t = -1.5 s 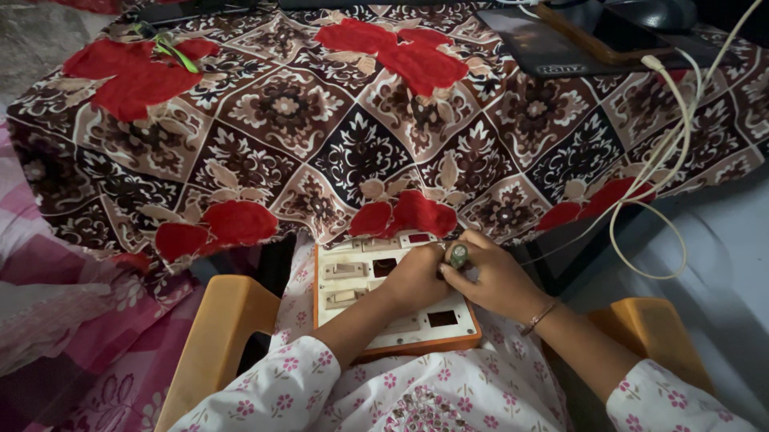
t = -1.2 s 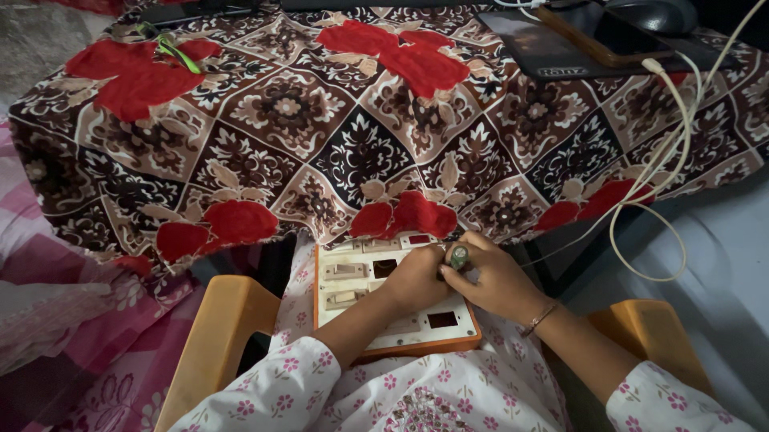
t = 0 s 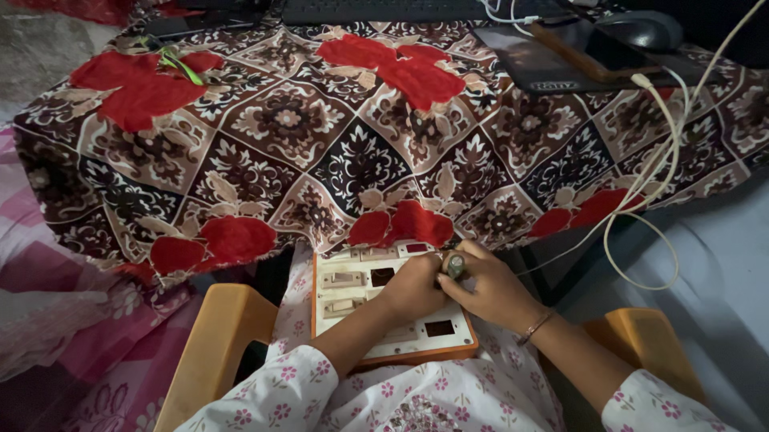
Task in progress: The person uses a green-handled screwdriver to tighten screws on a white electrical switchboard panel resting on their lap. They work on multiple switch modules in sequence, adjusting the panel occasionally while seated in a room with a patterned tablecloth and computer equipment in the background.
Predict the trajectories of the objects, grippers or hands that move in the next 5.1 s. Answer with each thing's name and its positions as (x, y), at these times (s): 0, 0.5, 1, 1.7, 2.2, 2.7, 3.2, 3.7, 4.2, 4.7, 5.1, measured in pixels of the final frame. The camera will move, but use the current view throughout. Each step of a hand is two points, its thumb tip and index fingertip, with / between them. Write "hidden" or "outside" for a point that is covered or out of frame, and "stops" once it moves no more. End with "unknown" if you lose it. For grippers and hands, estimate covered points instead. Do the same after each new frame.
left hand: (447, 290)/(460, 269) (446, 290)/(458, 270) (449, 292)/(456, 273) stops

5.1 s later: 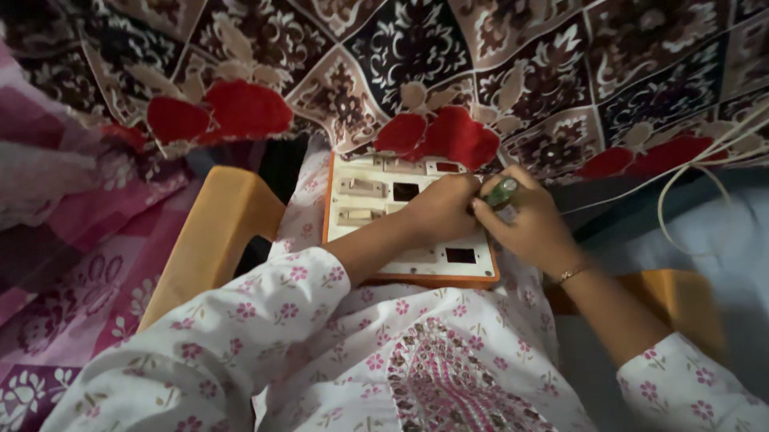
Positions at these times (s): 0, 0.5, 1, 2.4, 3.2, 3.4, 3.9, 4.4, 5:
green-handled screwdriver: (500, 194) (517, 176) (498, 187) (530, 167) stops
left hand: (481, 220)/(482, 203) (494, 206)/(489, 190) (480, 216)/(480, 201) (457, 168)/(466, 153) (403, 131)/(428, 128) (412, 132)/(433, 132) (419, 133)/(444, 138) (431, 133)/(446, 141) (439, 139)/(452, 144)
right hand: (477, 207)/(486, 201) (492, 185)/(504, 177) (477, 200)/(488, 195) (499, 183)/(501, 176) (500, 182)/(500, 181) stops

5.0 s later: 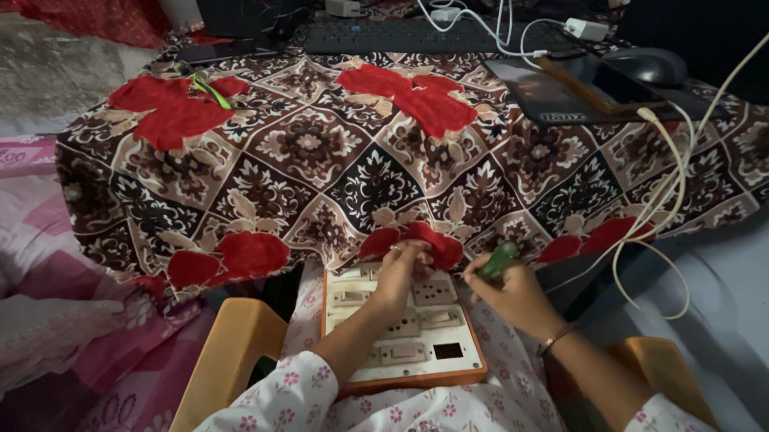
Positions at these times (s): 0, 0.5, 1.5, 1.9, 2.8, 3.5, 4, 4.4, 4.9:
green-handled screwdriver: (494, 264) (493, 263) (507, 255) (499, 260) (498, 263) (497, 263) (496, 264) (490, 266) (495, 261)
small metal screw: hidden (419, 255) hidden hidden (409, 253) (426, 262) (431, 265) hidden hidden
left hand: (414, 246)/(426, 248) (448, 276)/(452, 267) (404, 245)/(415, 246) (399, 246)/(415, 249) (439, 267)/(443, 262) (455, 284)/(463, 274) (465, 293)/(472, 277) (457, 299)/(468, 288) (462, 297)/(467, 288)
right hand: (469, 280)/(470, 279) (469, 279)/(469, 279) (487, 257)/(487, 260) (476, 268)/(478, 272) (475, 272)/(478, 270) (476, 274)/(478, 270) (472, 276)/(474, 278) (469, 279)/(470, 282) (480, 270)/(485, 261)

